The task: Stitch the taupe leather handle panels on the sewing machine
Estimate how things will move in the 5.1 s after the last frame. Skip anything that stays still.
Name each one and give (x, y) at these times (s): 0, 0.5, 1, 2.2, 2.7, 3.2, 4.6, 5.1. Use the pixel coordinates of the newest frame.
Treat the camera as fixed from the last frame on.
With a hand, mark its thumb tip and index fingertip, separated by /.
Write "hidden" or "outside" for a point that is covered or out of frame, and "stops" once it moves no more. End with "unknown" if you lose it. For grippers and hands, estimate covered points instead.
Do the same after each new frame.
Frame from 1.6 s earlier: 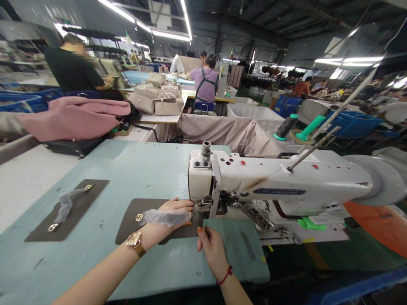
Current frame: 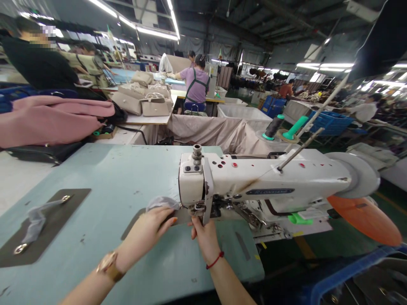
taupe leather panel with plastic-wrapped handle: (162, 217) (160, 221) (159, 220) (160, 236) (157, 233) (159, 249) (190, 268) (189, 265)
small dark thread snips: hidden (202, 222) (205, 240) (208, 233) (191, 223) (192, 225) (208, 257) (207, 254)
left hand: (175, 222)/(175, 219) (188, 215)/(193, 225) (190, 213)/(181, 229) (187, 218)/(189, 231) (190, 211)/(200, 196) (190, 214)/(198, 204) (190, 238)/(195, 226) (189, 237)/(193, 228)
right hand: (194, 214)/(192, 231) (193, 214)/(191, 229) (197, 235)/(193, 247) (202, 228)/(196, 238) (183, 215)/(179, 218) (185, 219)/(181, 228) (195, 253)/(194, 264) (195, 250)/(191, 257)

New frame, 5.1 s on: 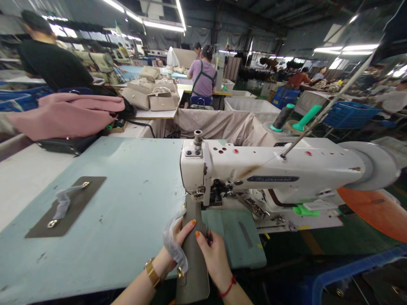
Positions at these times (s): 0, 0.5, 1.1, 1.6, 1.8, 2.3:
taupe leather panel with plastic-wrapped handle: (193, 246) (190, 232) (188, 218) (187, 213) (188, 212) (183, 208)
small dark thread snips: (209, 237) (207, 223) (206, 210) stops
left hand: (193, 221)/(197, 214) (193, 209)/(195, 202) (193, 198)/(195, 191) (192, 199)/(196, 195) (192, 201)/(197, 205) (192, 199)/(198, 196)
right hand: (198, 233)/(195, 240) (197, 219)/(194, 225) (196, 207)/(194, 204) (198, 204)/(196, 210) (201, 203)/(202, 214) (200, 202)/(193, 215)

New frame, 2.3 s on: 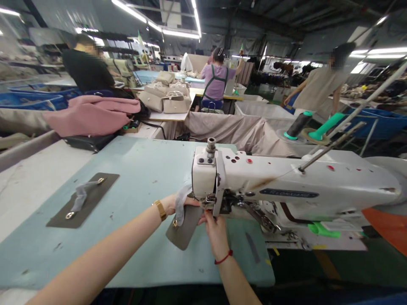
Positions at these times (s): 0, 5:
right hand: (207, 209)/(199, 222) (251, 227)/(247, 231)

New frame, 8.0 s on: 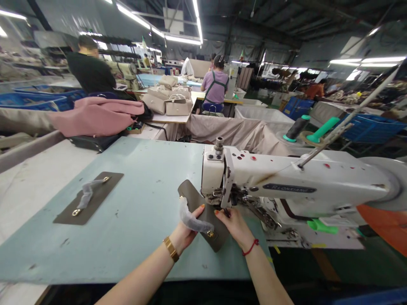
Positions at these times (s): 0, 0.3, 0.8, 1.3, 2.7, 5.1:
taupe leather panel with plastic-wrapped handle: (202, 213) (203, 215) (203, 213) (203, 209) (200, 206) (195, 186)
small dark thread snips: (227, 212) (225, 210) (227, 210) (226, 212) (221, 229) (216, 243)
left hand: (205, 208)/(205, 203) (206, 210)/(207, 206) (208, 208)/(207, 202) (207, 204)/(206, 197) (202, 221)/(207, 234) (204, 200)/(200, 215)
right hand: (216, 211)/(223, 222) (216, 211)/(223, 222) (217, 209)/(220, 220) (215, 208)/(216, 216) (211, 222)/(207, 240) (208, 239)/(206, 251)

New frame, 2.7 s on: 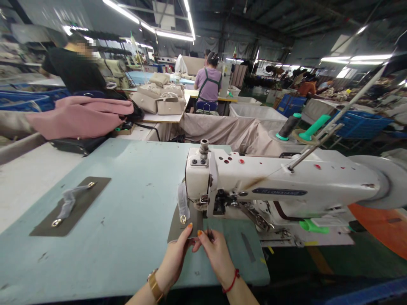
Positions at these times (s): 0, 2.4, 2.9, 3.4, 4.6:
taupe leather panel with plastic-wrapped handle: (189, 212) (184, 190) (179, 202) (174, 214) (164, 221)
small dark thread snips: (211, 236) (208, 248) (209, 248) (216, 240) (208, 217)
left hand: (191, 227)/(197, 240) (193, 205)/(191, 221) unknown
right hand: (200, 229)/(197, 248) (199, 245)/(197, 257) (200, 244)/(198, 256) (208, 235)/(204, 248) (198, 212)/(195, 220)

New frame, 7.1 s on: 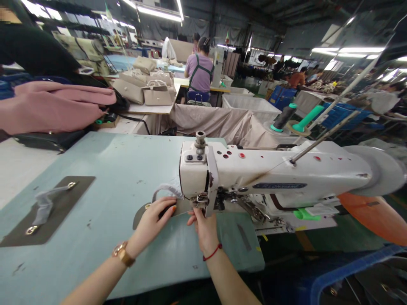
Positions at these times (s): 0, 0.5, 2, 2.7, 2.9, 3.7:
taupe leather panel with plastic-wrapped handle: (167, 210) (163, 210) (160, 216) (166, 243) (164, 241) (168, 251)
small dark thread snips: hidden (204, 218) (211, 246) (215, 240) (204, 225) (197, 217)
left hand: (174, 209)/(177, 206) (191, 207)/(190, 222) (191, 203)/(187, 215) (192, 211)/(197, 223) (179, 219)/(183, 223) (194, 205)/(199, 198)
right hand: (196, 204)/(189, 217) (196, 213)/(191, 225) (202, 241)/(200, 254) (207, 233)/(204, 246) (197, 217)/(192, 231) (189, 212)/(189, 224)

